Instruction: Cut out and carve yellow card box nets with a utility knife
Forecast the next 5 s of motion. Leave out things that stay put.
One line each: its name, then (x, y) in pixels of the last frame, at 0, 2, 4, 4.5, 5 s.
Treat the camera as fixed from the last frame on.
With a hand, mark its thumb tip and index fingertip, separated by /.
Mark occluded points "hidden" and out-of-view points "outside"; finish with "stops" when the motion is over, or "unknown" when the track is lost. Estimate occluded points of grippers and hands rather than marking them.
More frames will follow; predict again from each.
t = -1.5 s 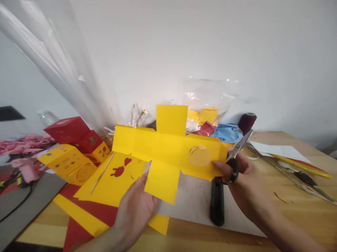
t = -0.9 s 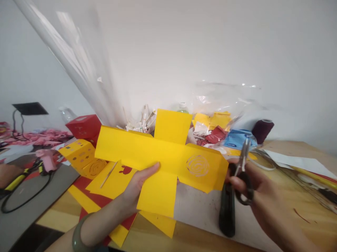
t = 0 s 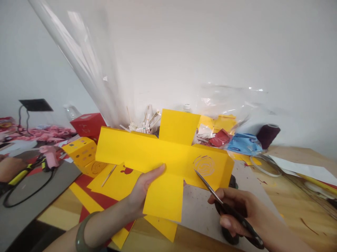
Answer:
yellow card box net with rose cutout: (171, 157) hidden hidden (174, 161) (183, 164)
black-handled scissors: (224, 206) (222, 204) (234, 163) stops
black utility knife: (231, 202) (231, 202) (231, 202) (234, 212) (276, 194)
right hand: (208, 213)/(209, 209) (206, 211)/(207, 204) (255, 191)/(226, 180) (241, 190)/(222, 189) (242, 182)/(244, 178)

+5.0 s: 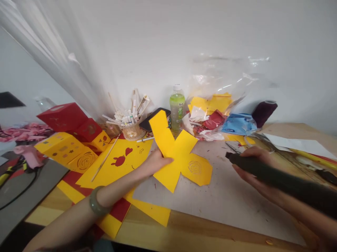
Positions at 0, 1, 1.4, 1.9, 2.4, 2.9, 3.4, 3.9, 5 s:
yellow card box net with rose cutout: (176, 150) (183, 154) (185, 152) (185, 153) (186, 150) (185, 151) (185, 152) (185, 152) (179, 119)
black utility knife: (279, 178) (226, 144) (228, 141) (228, 139) (222, 143) (225, 144) (219, 141) (226, 144) hidden
left hand: (172, 159)/(173, 150) (187, 182)/(184, 161) (185, 177)/(185, 159) (184, 177)/(189, 166) (186, 171)/(189, 170) (189, 186)/(192, 187) (189, 192)/(194, 188) (187, 185)/(190, 183) (159, 95)/(160, 94)
right hand: (236, 163)/(239, 159) (212, 152)/(210, 149) (216, 151)/(215, 153) (215, 149)/(213, 151) (212, 157)/(213, 158) (209, 156)/(207, 157) (211, 152)/(210, 154) (212, 155)/(208, 156) unknown

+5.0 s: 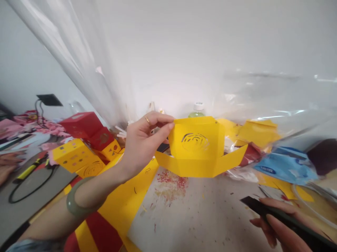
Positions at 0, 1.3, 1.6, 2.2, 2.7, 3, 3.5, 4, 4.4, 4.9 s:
yellow card box net with rose cutout: (195, 162) (204, 227) (204, 218) (207, 206) (232, 222) (231, 213) (248, 212) (247, 230) (234, 227) (234, 227)
black utility knife: hidden (296, 235) outside hidden outside outside outside outside outside outside
left hand: (172, 124)/(174, 122) outside outside outside (186, 238)/(184, 236) (192, 245)/(187, 219) (192, 245)/(198, 210) (188, 242)/(199, 209) (188, 241)/(197, 211) (188, 241)/(198, 214)

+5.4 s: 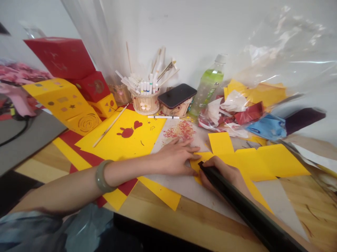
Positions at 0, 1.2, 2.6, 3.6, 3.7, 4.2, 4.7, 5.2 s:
black utility knife: (250, 209) (275, 213) (276, 196) (260, 220) (259, 220) (258, 221) (273, 220) (275, 216)
right hand: (201, 171)/(206, 171) (213, 187)/(212, 187) (209, 170)/(207, 167) (207, 176)/(208, 176) (206, 175)/(208, 176) (206, 177)/(208, 178) (210, 180)/(209, 178) (211, 180)/(210, 178)

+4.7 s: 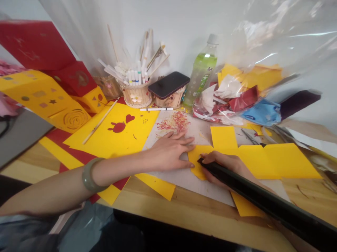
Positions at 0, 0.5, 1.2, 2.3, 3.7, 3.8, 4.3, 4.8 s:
black utility knife: (266, 202) (268, 198) (272, 185) (274, 187) (281, 192) (280, 194) (277, 190) (277, 185)

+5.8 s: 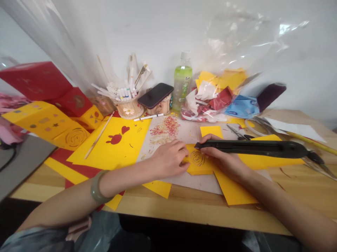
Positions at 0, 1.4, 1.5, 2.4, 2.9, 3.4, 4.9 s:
yellow card box net with rose cutout: (239, 157) (239, 157) (239, 157) (239, 157) (231, 142) (226, 141) (221, 143)
black utility knife: (253, 148) (251, 148) (250, 148) (251, 149) (249, 143) (251, 160) (251, 172)
left hand: (187, 161)/(185, 156) (184, 154)/(186, 158) (184, 154)/(186, 157) (168, 130)/(178, 125) (186, 170)/(196, 152) (189, 164)/(192, 150) (188, 163)/(190, 149)
right hand: (201, 149)/(201, 144) (199, 151)/(199, 147) (200, 151)/(199, 147) (199, 152)/(198, 148) (201, 159)/(199, 157) (196, 156)/(198, 155) (195, 158)/(197, 157)

